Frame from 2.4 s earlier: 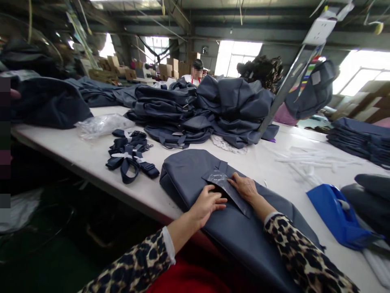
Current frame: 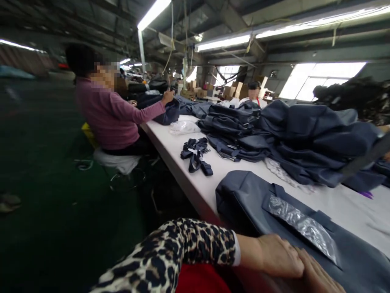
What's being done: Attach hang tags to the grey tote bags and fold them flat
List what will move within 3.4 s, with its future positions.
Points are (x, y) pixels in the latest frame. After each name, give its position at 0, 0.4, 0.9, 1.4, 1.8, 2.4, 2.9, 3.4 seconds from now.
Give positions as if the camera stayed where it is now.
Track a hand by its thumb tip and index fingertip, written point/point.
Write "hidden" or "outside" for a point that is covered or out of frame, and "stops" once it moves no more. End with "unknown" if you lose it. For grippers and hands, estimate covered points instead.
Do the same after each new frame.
grey tote bag: (296, 232) (283, 225) (278, 221) (271, 217) (273, 223) (271, 220) (272, 219) (283, 228)
left hand: (297, 266)/(298, 263) (219, 195)/(216, 182) (222, 193)/(221, 187) (227, 194)/(226, 190) (228, 197)/(230, 191) (228, 195)/(229, 191) (222, 198)/(225, 193) (219, 189)/(222, 193)

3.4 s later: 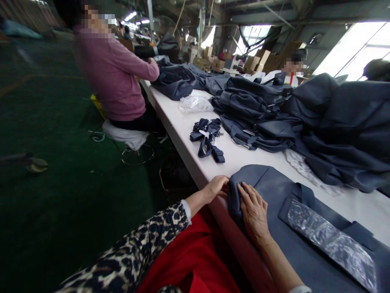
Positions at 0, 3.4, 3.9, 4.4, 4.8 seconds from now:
grey tote bag: (311, 240) (268, 180) (282, 187) (342, 273) (296, 239)
left hand: (233, 180)/(235, 184) (262, 195)/(255, 176) (261, 197)/(258, 176) outside/(326, 264) (276, 272)/(311, 267)

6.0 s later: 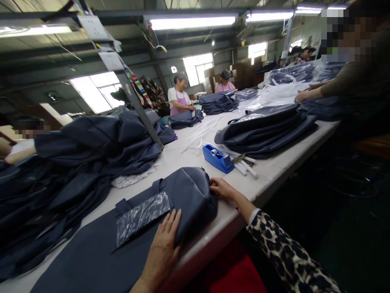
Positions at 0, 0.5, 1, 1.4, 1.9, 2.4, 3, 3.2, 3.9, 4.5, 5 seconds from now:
grey tote bag: (137, 234) (135, 236) (131, 239) (135, 235) (141, 222) (143, 222) (133, 241) (128, 244) stops
left hand: (175, 235)/(177, 212) (170, 232)/(172, 216) (171, 233)/(174, 216) (186, 215)/(189, 201) (188, 223)/(189, 207) (189, 226)/(192, 208) (189, 232)/(203, 208) (192, 225)/(200, 207) (191, 222)/(196, 206) (194, 227)/(203, 210) (198, 225)/(203, 210)
right hand: (206, 185)/(207, 186) (207, 200)/(203, 170) (204, 189)/(204, 186) (207, 190)/(212, 192) (200, 184)/(204, 199) (188, 191)/(192, 194) (216, 187)/(218, 190) (213, 198)/(215, 191) (209, 204)/(214, 190) (215, 198)/(214, 194) (216, 197)/(218, 194)

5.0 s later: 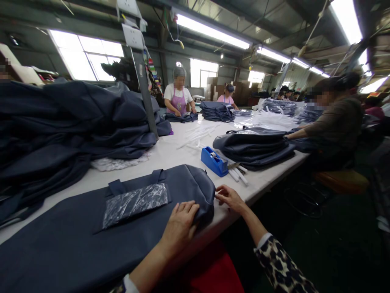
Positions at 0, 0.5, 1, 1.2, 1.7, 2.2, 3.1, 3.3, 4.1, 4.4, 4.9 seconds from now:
left hand: (195, 218)/(202, 205) (198, 217)/(208, 200) (203, 225)/(208, 200) (202, 225)/(208, 199) (203, 219)/(204, 199) (198, 204)/(201, 195) (202, 208)/(209, 195) (202, 211)/(209, 198) (194, 225)/(201, 208) (196, 245)/(207, 224) (197, 250)/(207, 226)
right hand: (215, 195)/(215, 193) (212, 194)/(211, 195) (218, 187)/(216, 191) (209, 188)/(210, 195) (216, 185)/(216, 196) (211, 197)/(215, 190) (209, 197)/(208, 197) (211, 199)/(209, 199) (211, 209)/(211, 212) (217, 219)/(215, 217) (221, 217)/(221, 223)

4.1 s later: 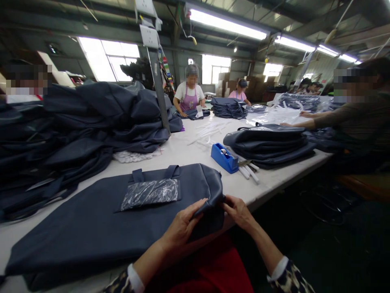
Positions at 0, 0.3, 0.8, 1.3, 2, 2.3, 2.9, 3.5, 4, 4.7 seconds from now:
grey tote bag: (135, 213) (140, 214) (142, 214) (140, 207) (134, 203) (132, 200) (124, 198) (124, 197) (126, 197) (129, 199)
left hand: (204, 216)/(210, 201) (205, 235)/(216, 216) (206, 240)/(216, 219) (195, 223)/(211, 204) (177, 210)/(186, 204) (178, 199)/(178, 201) (168, 202)/(175, 198) (166, 199)/(166, 201) (173, 204)/(178, 199) (190, 209)/(197, 192)
right hand: (220, 203)/(220, 206) (226, 213)/(224, 212) (230, 212)/(230, 217) (219, 209)/(216, 184) (215, 195)/(214, 179) (217, 189)/(214, 182) (199, 192)/(197, 184) (196, 187)/(196, 191) (206, 193)/(204, 184) (208, 196)/(207, 195)

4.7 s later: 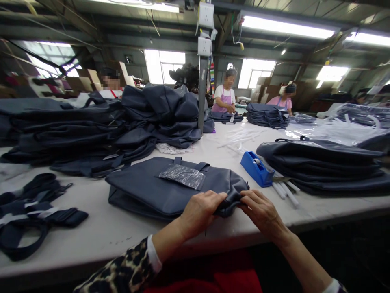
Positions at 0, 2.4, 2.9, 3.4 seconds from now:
grey tote bag: (174, 187) (254, 118) (270, 129) (283, 138)
right hand: (240, 205)/(239, 204) (331, 86)/(318, 90) unknown

